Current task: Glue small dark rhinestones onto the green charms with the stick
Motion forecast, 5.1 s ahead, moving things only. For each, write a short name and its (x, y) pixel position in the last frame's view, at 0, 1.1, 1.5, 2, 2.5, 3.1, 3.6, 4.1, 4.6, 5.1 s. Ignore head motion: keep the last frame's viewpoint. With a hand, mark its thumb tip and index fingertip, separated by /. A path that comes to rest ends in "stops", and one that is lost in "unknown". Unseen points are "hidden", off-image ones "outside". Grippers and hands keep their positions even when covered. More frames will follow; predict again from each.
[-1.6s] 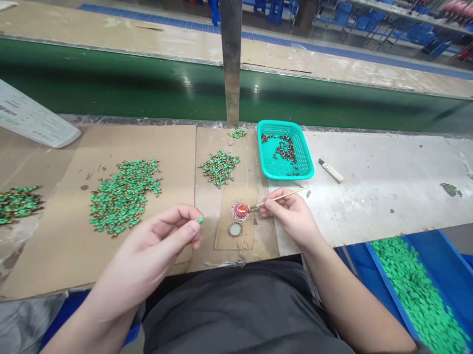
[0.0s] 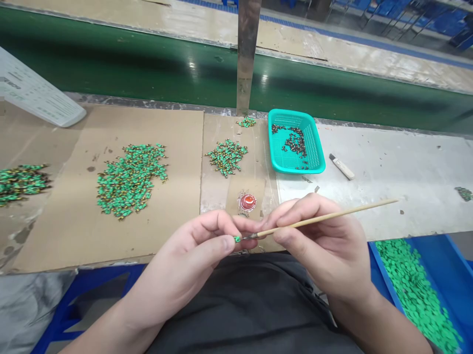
small green charm: (238, 239) (237, 242) (240, 241) (240, 241) (239, 241) (239, 241) (232, 223) (225, 223) (227, 224) (240, 237)
thin wooden glue stick with brush tip: (319, 218) (321, 219) (331, 227) (333, 228) (331, 224) (330, 225) (373, 164) (287, 144) (323, 167) (309, 233)
tiny dark rhinestone: hidden hidden hidden hidden hidden hidden hidden hidden (289, 161) (263, 235)
left hand: (244, 232)/(237, 246) (241, 235)/(236, 249) (246, 234)/(239, 248) (247, 234)/(240, 249) (244, 235)/(238, 248) (243, 235)/(236, 247) (237, 221)/(227, 228) (229, 217)/(218, 230) (234, 220)/(227, 232) (248, 237)/(241, 245)
right hand: (268, 235)/(280, 230) (275, 232)/(288, 235) (270, 241)/(282, 241) (268, 241)/(283, 244) (273, 235)/(286, 238) (274, 238)/(287, 239) (342, 134)/(314, 141) (275, 151)/(277, 147) (291, 158)/(284, 159) (254, 245)/(263, 243)

